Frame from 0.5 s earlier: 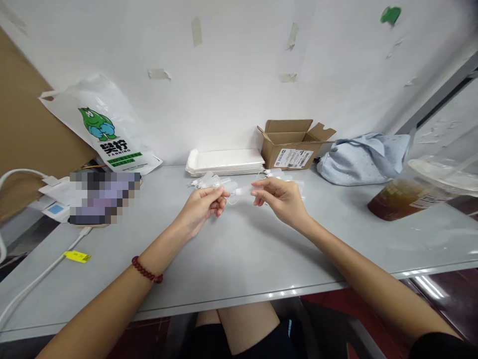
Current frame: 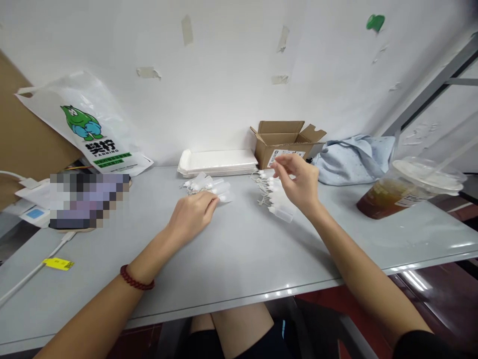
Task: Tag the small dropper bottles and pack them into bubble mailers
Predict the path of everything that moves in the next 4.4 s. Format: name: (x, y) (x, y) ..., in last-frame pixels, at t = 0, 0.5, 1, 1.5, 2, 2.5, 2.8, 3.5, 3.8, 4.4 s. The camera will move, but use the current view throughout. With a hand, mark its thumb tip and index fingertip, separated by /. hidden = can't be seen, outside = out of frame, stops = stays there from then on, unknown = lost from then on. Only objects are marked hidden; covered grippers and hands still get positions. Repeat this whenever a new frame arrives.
small clear dropper bottle: hidden hidden (282, 199) (275, 191) (251, 199) (249, 204) (249, 205) (249, 205) (248, 209) (247, 210)
left hand: (217, 201)/(217, 206) (214, 205)/(206, 216) (214, 202)/(208, 214) (223, 208)/(219, 215) (229, 206)/(231, 212) (232, 201)/(230, 211) (231, 202)/(231, 211) (231, 202)/(230, 211) (232, 203)/(229, 214) (234, 208)/(230, 218)
right hand: (276, 165)/(274, 165) (271, 194)/(275, 185) (277, 206)/(279, 198) (270, 193)/(269, 190) (249, 205)/(245, 201) (245, 208)/(242, 205) (244, 210)/(241, 206) (244, 210)/(241, 207) (244, 212)/(243, 210) (240, 214)/(238, 213)

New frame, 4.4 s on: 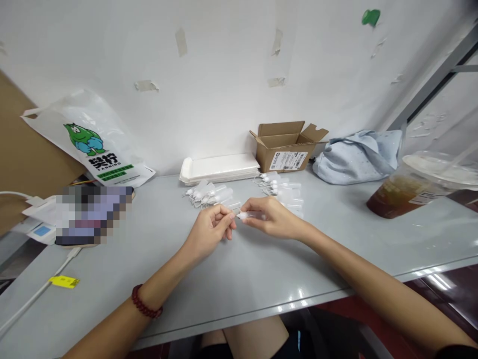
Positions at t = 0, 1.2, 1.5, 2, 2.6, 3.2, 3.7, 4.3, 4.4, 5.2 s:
small clear dropper bottle: (251, 215) (237, 217) (240, 220) (238, 212) stops
small clear dropper bottle: (288, 220) (288, 220) (288, 220) (288, 220) (284, 222) (282, 213) (263, 226) (259, 225) stops
left hand: (237, 213)/(234, 224) (218, 212)/(214, 226) (223, 213)/(215, 217) (229, 216)/(224, 216) (228, 215)/(221, 227) (230, 214)/(220, 227) (235, 205)/(239, 210) (239, 210)/(238, 221) stops
right hand: (245, 219)/(242, 218) (279, 199)/(275, 194) (283, 199)/(277, 194) (286, 202)/(280, 199) (288, 222)/(287, 221) (280, 214)/(283, 216) (262, 225)/(263, 229) (255, 224)/(251, 228) (254, 225)/(250, 229) (251, 227)/(246, 230)

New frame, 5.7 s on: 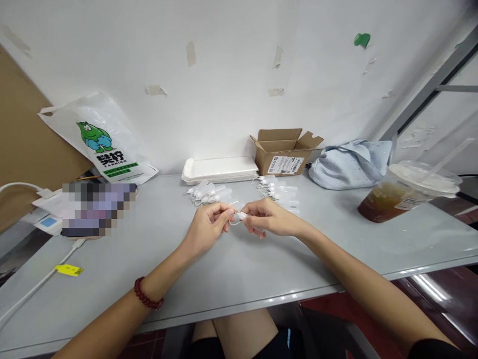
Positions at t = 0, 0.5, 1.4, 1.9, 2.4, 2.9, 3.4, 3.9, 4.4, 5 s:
small clear dropper bottle: (250, 220) (248, 215) (235, 209) (235, 209) (235, 209) (235, 209) hidden hidden hidden hidden
small clear dropper bottle: hidden hidden (288, 217) (288, 217) (288, 215) (279, 211) (259, 224) (257, 220) (255, 216) (254, 216)
left hand: (235, 210)/(235, 219) (230, 202)/(233, 214) (218, 204)/(217, 212) (215, 202)/(204, 217) (218, 206)/(206, 220) (225, 207)/(215, 222) (238, 214)/(240, 216) (239, 215)/(240, 217) (238, 210)/(234, 221) (239, 211)/(235, 219)
right hand: (245, 223)/(243, 228) (242, 215)/(245, 226) (281, 193)/(282, 198) (284, 208)/(284, 207) (286, 217)/(286, 216) (276, 215)/(279, 215) (257, 224)/(257, 227) (252, 218)/(253, 223) (250, 216)/(254, 224) (248, 214)/(251, 224)

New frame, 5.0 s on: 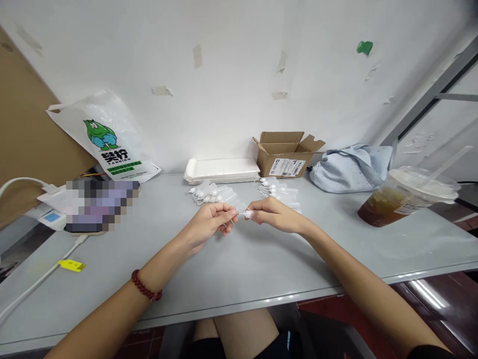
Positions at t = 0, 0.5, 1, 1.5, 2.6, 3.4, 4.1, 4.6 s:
small clear dropper bottle: (255, 216) (252, 217) (251, 220) (253, 214) (237, 209) (240, 212) (240, 212) hidden
small clear dropper bottle: hidden hidden hidden hidden (283, 205) (282, 206) (260, 204) (256, 207)
left hand: (241, 211)/(237, 220) (237, 210)/(235, 218) (238, 217)/(236, 221) (237, 207)/(239, 220) (225, 209)/(221, 219) (221, 203)/(217, 216) (241, 211)/(241, 218) (242, 214)/(237, 227)
right hand: (250, 215)/(253, 224) (244, 219)/(257, 228) (242, 222)/(254, 229) (245, 214)/(255, 225) (280, 204)/(279, 202) (278, 209)/(273, 206) (255, 207)/(251, 204) (250, 210)/(249, 206)

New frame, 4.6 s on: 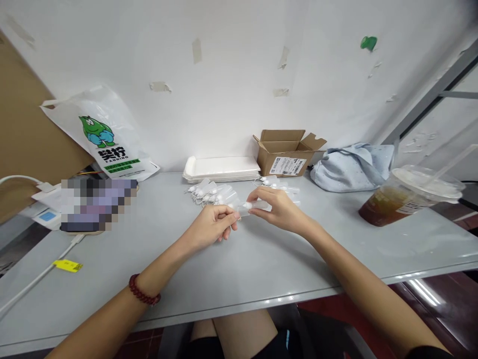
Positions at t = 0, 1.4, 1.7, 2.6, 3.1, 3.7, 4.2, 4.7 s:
small clear dropper bottle: (255, 205) (254, 206) (256, 205) (252, 212) (251, 209) (240, 213) stops
left hand: (242, 213)/(236, 226) (239, 210)/(235, 216) (238, 210)/(234, 216) (239, 214)/(235, 223) (234, 201)/(234, 218) (226, 200)/(224, 210) (205, 189)/(205, 196) (238, 220)/(228, 233)
right hand: (250, 209)/(249, 205) (246, 212)/(247, 207) (247, 211)/(248, 207) (243, 216)/(245, 212) (241, 216)/(244, 211) (243, 209)/(245, 193) (275, 209)/(282, 210) (291, 215)/(294, 213)

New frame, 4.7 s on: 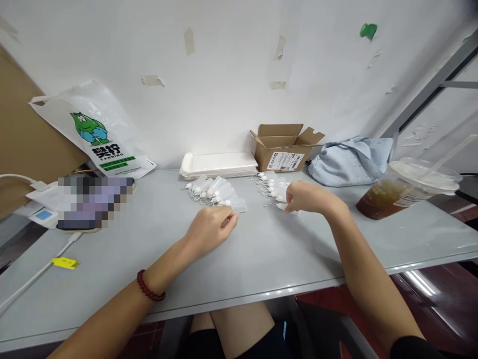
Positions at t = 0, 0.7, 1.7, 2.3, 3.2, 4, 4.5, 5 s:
small clear dropper bottle: (288, 206) (261, 205) (253, 203) (252, 205) (246, 206) (235, 210) stops
left hand: (234, 215)/(225, 229) (238, 208)/(238, 207) (235, 204)/(232, 215) (236, 206)/(231, 217) (233, 205)/(230, 217) (221, 201)/(219, 202) (225, 205)/(220, 213) (231, 215)/(225, 226)
right hand: (288, 210)/(292, 208) (255, 210)/(255, 208) (245, 206)/(243, 205) (247, 206)/(244, 206) (240, 209)/(239, 207) (243, 218)/(238, 190) (261, 198)/(255, 182) (281, 197)/(276, 192)

